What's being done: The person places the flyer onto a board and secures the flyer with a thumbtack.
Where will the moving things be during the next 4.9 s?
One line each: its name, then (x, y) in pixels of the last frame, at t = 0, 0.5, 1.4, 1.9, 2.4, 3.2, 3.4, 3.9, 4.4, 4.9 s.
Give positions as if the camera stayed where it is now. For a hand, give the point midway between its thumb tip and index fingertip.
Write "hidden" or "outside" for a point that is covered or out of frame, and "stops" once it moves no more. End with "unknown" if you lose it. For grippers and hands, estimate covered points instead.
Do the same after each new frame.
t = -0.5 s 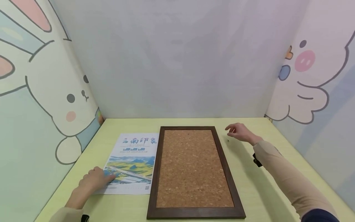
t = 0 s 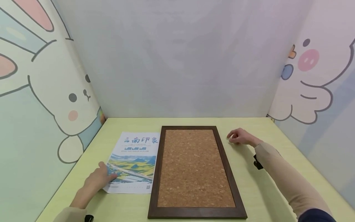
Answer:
landscape travel flyer: (133, 160) (134, 160) (142, 139) (158, 142) (178, 148) (191, 162) stops
left hand: (106, 174) (105, 168) (115, 153) (133, 155) (154, 158) (168, 169) (169, 170) (167, 176) (164, 177) (175, 170)

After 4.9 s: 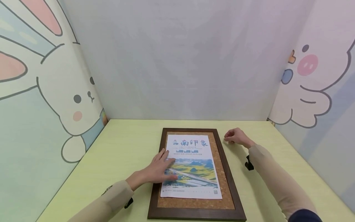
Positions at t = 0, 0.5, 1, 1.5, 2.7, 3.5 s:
small thumbtack: (225, 139) (211, 131) (199, 131) (194, 132) (190, 135) (190, 135)
right hand: (227, 140) (212, 130) (199, 131) (194, 132) (190, 136) (190, 137)

